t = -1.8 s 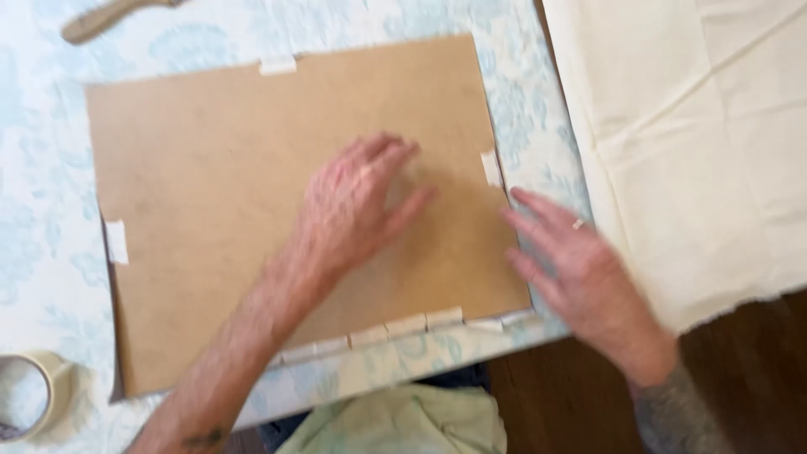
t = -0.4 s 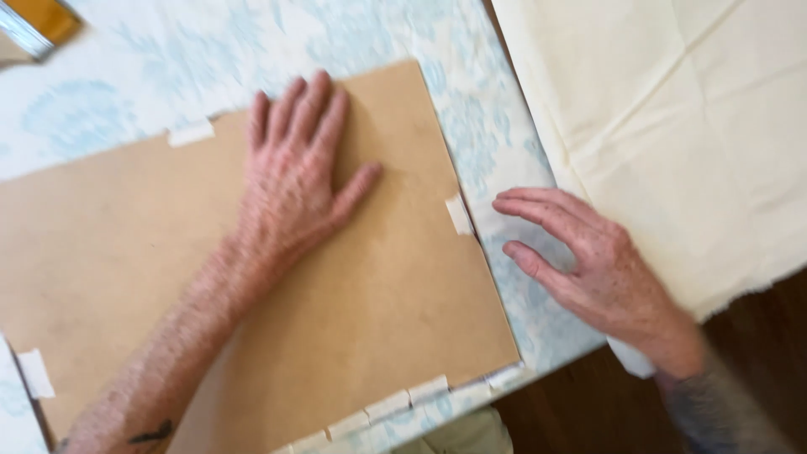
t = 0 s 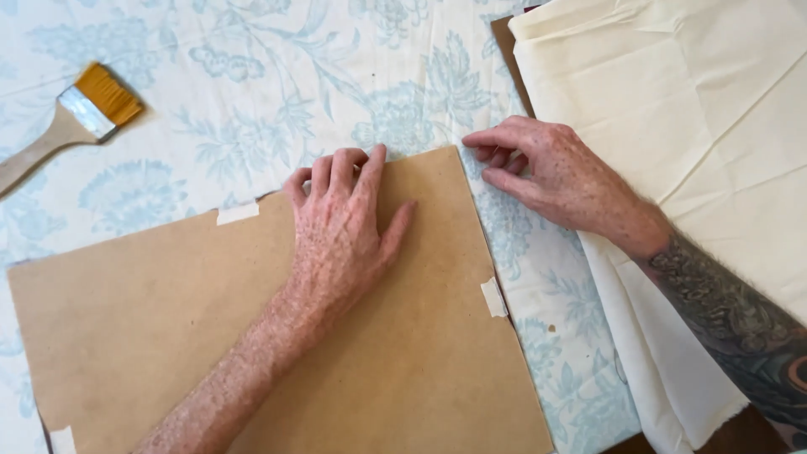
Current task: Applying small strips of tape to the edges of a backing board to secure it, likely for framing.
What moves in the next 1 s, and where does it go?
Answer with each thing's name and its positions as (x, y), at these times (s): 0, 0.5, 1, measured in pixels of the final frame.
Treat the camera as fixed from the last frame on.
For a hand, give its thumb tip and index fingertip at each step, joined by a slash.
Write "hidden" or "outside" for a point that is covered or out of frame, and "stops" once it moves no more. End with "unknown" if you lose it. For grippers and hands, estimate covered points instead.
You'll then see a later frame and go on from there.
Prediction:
brown backing board: (271, 366) (276, 381) (272, 389)
left hand: (408, 205)/(379, 148) (411, 162)/(393, 170) (424, 161)/(408, 169)
right hand: (482, 173)/(460, 142) (500, 196)/(488, 198) (467, 189)/(439, 180)

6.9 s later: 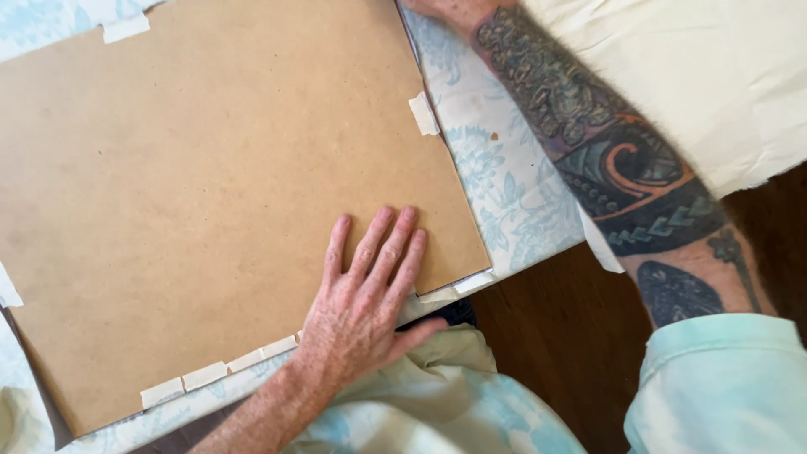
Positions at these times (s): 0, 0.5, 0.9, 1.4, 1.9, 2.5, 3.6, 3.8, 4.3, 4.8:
left hand: (447, 318)/(421, 228) (451, 310)/(437, 240) (448, 309)/(431, 251) (433, 310)/(424, 276) (437, 311)/(426, 282) (415, 311)/(418, 309) (442, 301)/(458, 265) (456, 300)/(464, 255) (456, 301)/(454, 263) (430, 303)/(415, 304)

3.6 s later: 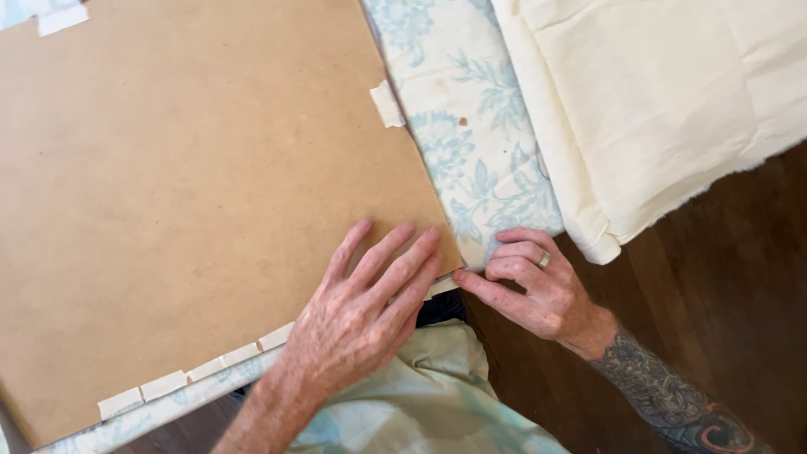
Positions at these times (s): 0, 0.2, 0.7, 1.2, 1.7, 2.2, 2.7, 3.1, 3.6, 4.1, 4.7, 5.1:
small masking tape strip: (440, 288) (440, 288) (440, 288) (440, 288) (414, 287) (417, 288) (422, 274) (420, 273) (411, 288) stops
left hand: (419, 294)/(435, 256) (436, 293)/(441, 246) (436, 293)/(431, 255) (406, 296)/(391, 298) (405, 288)/(385, 303) (401, 297)/(389, 296) (415, 280)/(380, 295) (421, 279)/(388, 283) (387, 321)/(367, 281) (122, 441)/(45, 401) (87, 444)/(34, 406) (65, 447)/(27, 421)
right hand: (464, 274)/(461, 271) (470, 272)/(463, 266) (471, 271)/(466, 268) (460, 270)/(460, 268) (456, 259)/(458, 257) (447, 267)/(441, 265) (436, 272)/(445, 271) (435, 276)/(450, 265) (439, 278)/(450, 262) (389, 310)/(380, 288) (393, 303)/(381, 241) (394, 303)/(383, 242)

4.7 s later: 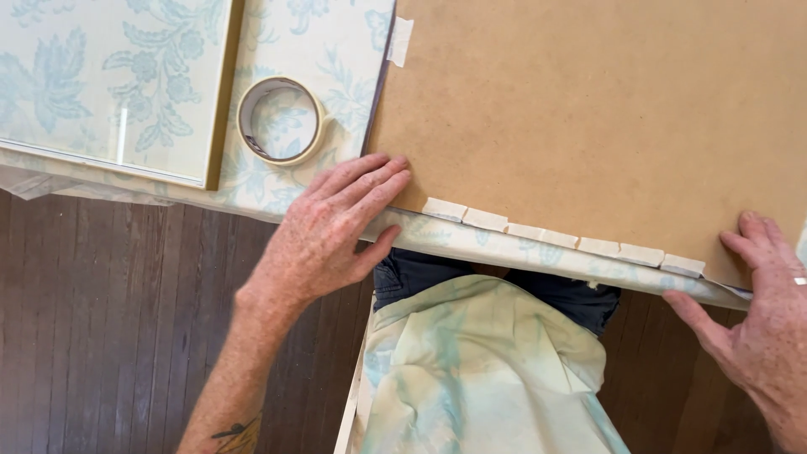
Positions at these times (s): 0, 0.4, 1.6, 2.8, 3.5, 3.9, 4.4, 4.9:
left hand: (396, 224)/(402, 167) (375, 215)/(385, 173) (380, 225)/(388, 168) (441, 55)/outside outside outside outside outside
right hand: (678, 289)/(733, 233) (678, 290)/(736, 235) (603, 255)/(622, 196) (525, 62)/outside (506, 52)/outside (512, 40)/outside (511, 19)/outside (507, 6)/outside

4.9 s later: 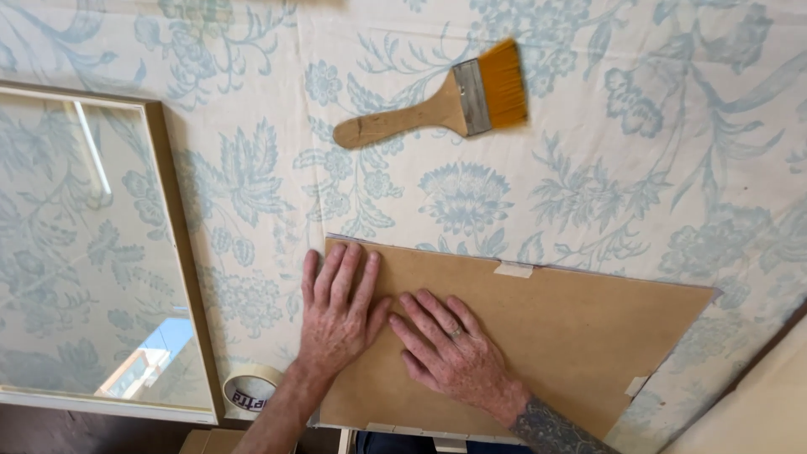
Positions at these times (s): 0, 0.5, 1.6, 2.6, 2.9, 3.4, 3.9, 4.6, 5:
left hand: (393, 299)/(375, 260) (393, 304)/(375, 263) (393, 300)/(373, 260) (321, 255)/(339, 232) (330, 250)/(346, 238) (322, 278)/(327, 259) (348, 391)/(337, 363) (373, 360)/(376, 356) outside
right hand: (403, 354)/(393, 319) (400, 352)/(390, 319) (474, 335)/(481, 314) (421, 304)/(421, 260) (412, 295)/(402, 256) (423, 323)/(412, 306) (447, 361)/(447, 343) (547, 333)/(520, 310) (646, 446)/(649, 428)

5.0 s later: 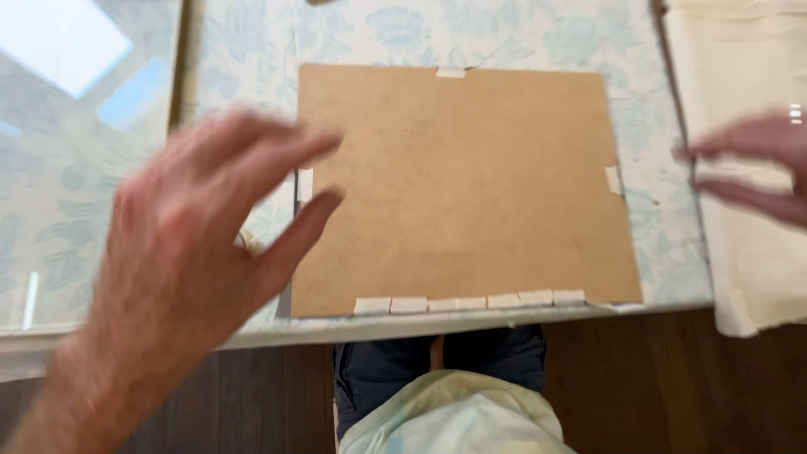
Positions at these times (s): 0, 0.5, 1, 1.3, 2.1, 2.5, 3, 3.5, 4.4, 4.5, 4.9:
small masking tape strip: (601, 304) (601, 304) (601, 304) (601, 304) (622, 304) (615, 303) (619, 300) (627, 301) stops
left hand: (338, 182)/(335, 125) (401, 356)/(404, 324) (480, 325)/(477, 293) (501, 311)/(501, 289) (583, 321)/(580, 290) (609, 297)/(612, 288) (625, 301)/(622, 292) (628, 290)/(618, 296) (625, 298)/(611, 294) (628, 296)/(613, 294) (637, 295)/(616, 293)
right hand: (695, 179)/(679, 144) (645, 359)/(633, 324) (602, 305)/(608, 281) (655, 317)/(663, 294) (624, 301)/(632, 297) (627, 297)/(634, 297) (636, 295)/(645, 290) (646, 301)/(657, 293) (658, 303)/(672, 294) stops

